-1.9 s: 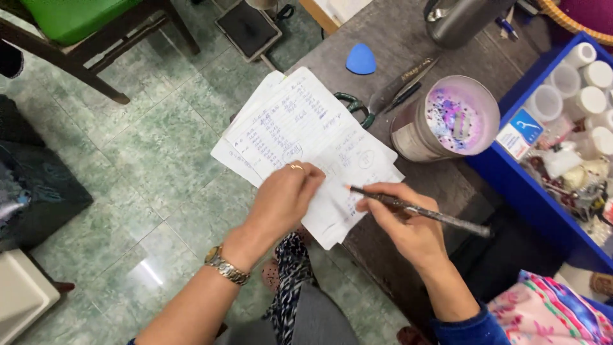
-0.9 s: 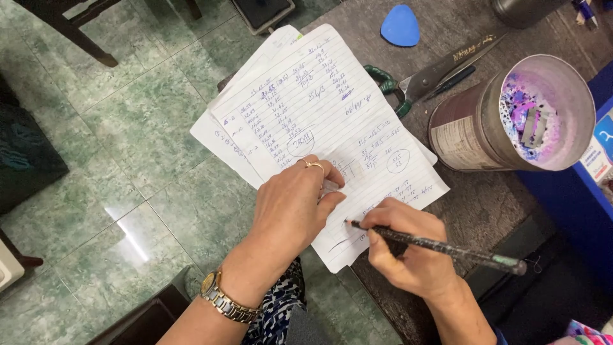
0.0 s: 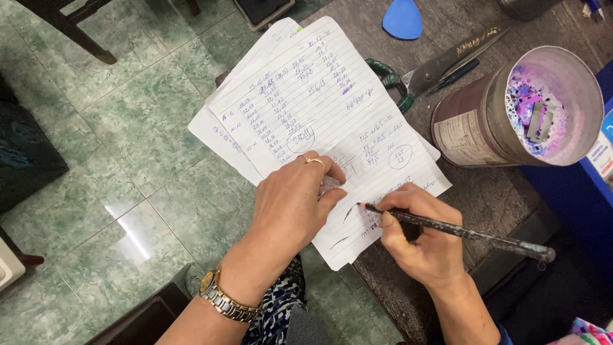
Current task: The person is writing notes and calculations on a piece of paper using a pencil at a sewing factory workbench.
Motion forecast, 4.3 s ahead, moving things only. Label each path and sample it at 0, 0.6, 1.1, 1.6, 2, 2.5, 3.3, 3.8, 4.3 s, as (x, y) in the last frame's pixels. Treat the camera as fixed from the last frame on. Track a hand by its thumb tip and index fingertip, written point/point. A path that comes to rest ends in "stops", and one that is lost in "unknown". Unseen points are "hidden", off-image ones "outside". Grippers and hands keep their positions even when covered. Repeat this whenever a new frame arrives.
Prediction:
dark peel-off pencil: (456, 230) (458, 235) (459, 234) (456, 237) (463, 233) (453, 238) (494, 239) outside hidden
clear plastic pencil cap: hidden hidden hidden hidden hidden (327, 184) (356, 187) (381, 190) hidden
left hand: (341, 193)/(337, 184) (341, 194)/(337, 185) (341, 195)/(337, 186) (340, 194)/(336, 185) (340, 194)/(336, 185) (341, 194)/(336, 186) (338, 196)/(335, 190) (410, 197)/(402, 199) outside/(591, 175)
right hand: (380, 212)/(378, 209) (386, 217)/(384, 213) (386, 211)/(387, 209) (380, 218)/(382, 214) (386, 210)/(386, 209) (375, 218)/(378, 215) (427, 208)/(428, 199) (537, 276)/(507, 241) unknown

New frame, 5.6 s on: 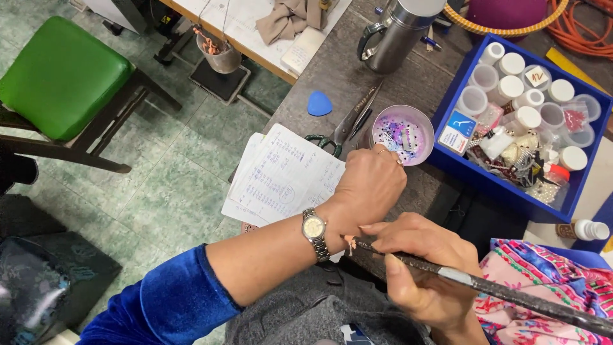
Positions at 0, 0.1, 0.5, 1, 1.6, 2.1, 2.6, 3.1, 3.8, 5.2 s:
dark peel-off pencil: (479, 285) (480, 280) (477, 258) (474, 279) (474, 284) (470, 286) (469, 287) (473, 281) (473, 285) (503, 200)
left hand: (381, 170)/(383, 180) (383, 169)/(383, 176) (377, 171)/(377, 182) (375, 172)/(377, 185) (376, 174)/(378, 184) (380, 175)/(380, 183) (377, 176)/(378, 186) (379, 179)/(381, 190) (377, 179)/(379, 194) (365, 182)/(381, 171)
right hand: (386, 254)/(382, 249) (390, 251)/(381, 244) (402, 239)/(398, 228) (399, 257)/(391, 248) (387, 259)/(381, 253) (387, 260)/(381, 254) (382, 258)/(377, 250) (387, 253)/(382, 246) (376, 254)/(371, 248) (463, 193)/(457, 194)

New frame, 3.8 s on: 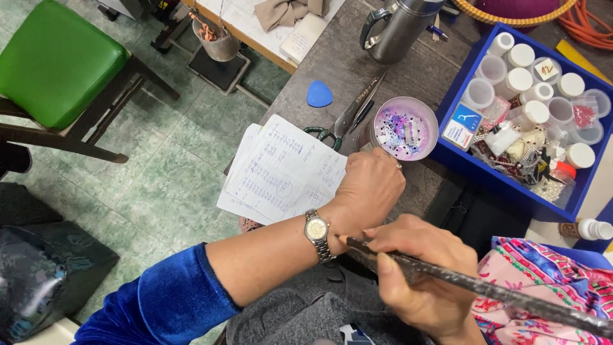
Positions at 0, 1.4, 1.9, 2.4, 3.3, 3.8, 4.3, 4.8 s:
dark peel-off pencil: (479, 287) (511, 198) (487, 191) (484, 204) (371, 216) (368, 216) (372, 214) (372, 212)
left hand: (379, 173)/(380, 188) (366, 176)/(383, 165) (372, 181)/(381, 198) (344, 167)/(349, 178) (320, 176)/(318, 185) stops
right hand: (377, 252)/(372, 246) (469, 190)/(462, 191) (447, 187)/(443, 187) (429, 192)/(431, 195) (341, 212)/(337, 212) (341, 214)/(338, 213) (345, 211)/(341, 210) (346, 210)/(343, 209)

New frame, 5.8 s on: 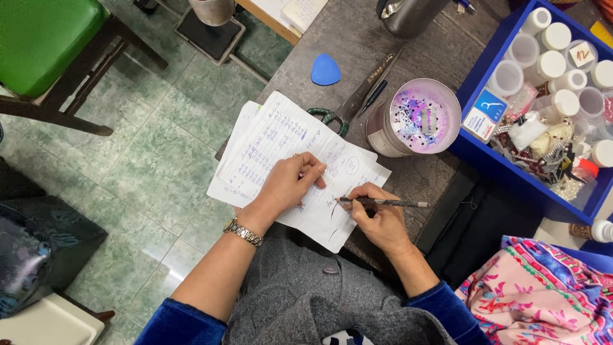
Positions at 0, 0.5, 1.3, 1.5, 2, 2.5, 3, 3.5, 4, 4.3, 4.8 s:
dark peel-off pencil: (382, 202) (383, 200) (391, 198) (388, 199) (387, 196) (391, 194) (396, 195) (397, 195) (444, 190) (484, 229) (499, 250)
left hand: (323, 166)/(320, 173) (324, 165)/(321, 174) (323, 166)/(320, 175) (324, 165)/(321, 174) (323, 165)/(320, 174) (323, 165)/(320, 174) (323, 165)/(320, 174) (323, 165)/(320, 174) (341, 181)/(336, 178) (367, 172)/(369, 176) (385, 173)/(382, 189)
right hand: (354, 200)/(350, 197) (355, 201)/(351, 197) (358, 197)/(355, 192) (356, 196)/(354, 194) (360, 195)/(358, 193) (362, 194)/(359, 192) (363, 191)/(361, 189) (364, 191)/(361, 189) (398, 182)/(394, 178) (412, 220)/(403, 209) (412, 225)/(396, 221)

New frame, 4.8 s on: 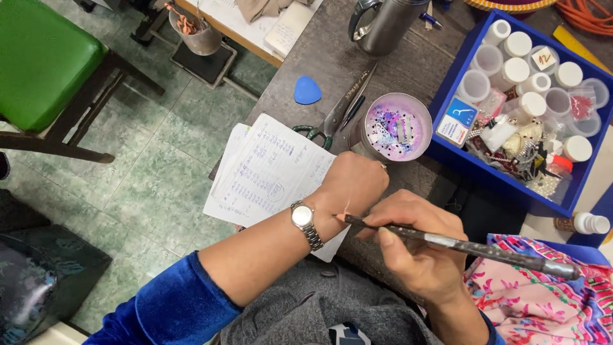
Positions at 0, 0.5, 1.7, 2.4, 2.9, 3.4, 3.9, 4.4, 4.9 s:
dark peel-off pencil: (455, 244) (459, 251) (470, 203) (455, 216) (424, 219) (397, 222) (395, 224) (359, 226) (397, 185)
clear plastic pencil cap: hidden hidden (363, 195) (348, 204) (345, 210) hidden hidden hidden (379, 153)
purple pen cap: hidden hidden (318, 200) (327, 210) (314, 207) hidden hidden hidden (287, 185)
left hand: (369, 181)/(368, 196) (365, 178)/(366, 192) (355, 194)/(374, 188) (366, 206)/(377, 201) (348, 197)/(354, 207) (343, 195)/(339, 215) (340, 191)/(346, 206) (328, 185)/(325, 198) (262, 148)/(311, 155)
right hand: (378, 227)/(367, 224) (381, 233)/(369, 227) (435, 199)/(427, 194) (391, 212)/(388, 202) (446, 224)/(420, 210) (420, 231)/(394, 215) (418, 232)/(391, 217) (383, 243)/(358, 227) (396, 197)/(386, 202)

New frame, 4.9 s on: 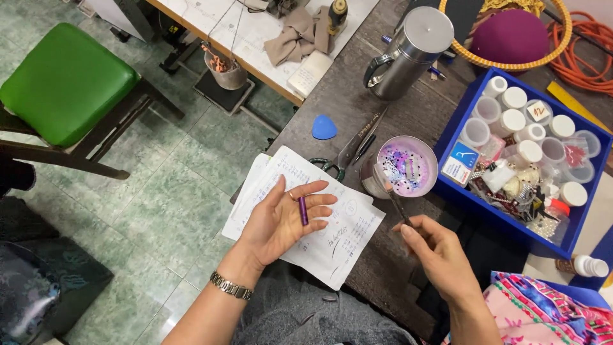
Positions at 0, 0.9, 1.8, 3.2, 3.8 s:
dark peel-off pencil: (404, 217) (380, 220) (425, 169) (406, 178) (344, 191)
clear plastic pencil cap: (388, 186) (367, 180) (437, 127) (438, 137) (358, 167)
purple pen cap: (304, 211) hidden hidden (313, 157) (312, 174)
slim black pen: (364, 149) (364, 149) (373, 152) (341, 165) (324, 175)
left hand: (284, 176)/(327, 185) (352, 160)/(351, 163) (365, 164)/(360, 157) (304, 136)/(308, 148) (291, 138)/(311, 152)
right hand: (403, 228)/(394, 232) (371, 224)/(370, 238) (403, 173)/(397, 182) (361, 177)/(363, 176) (326, 181)/(319, 175)

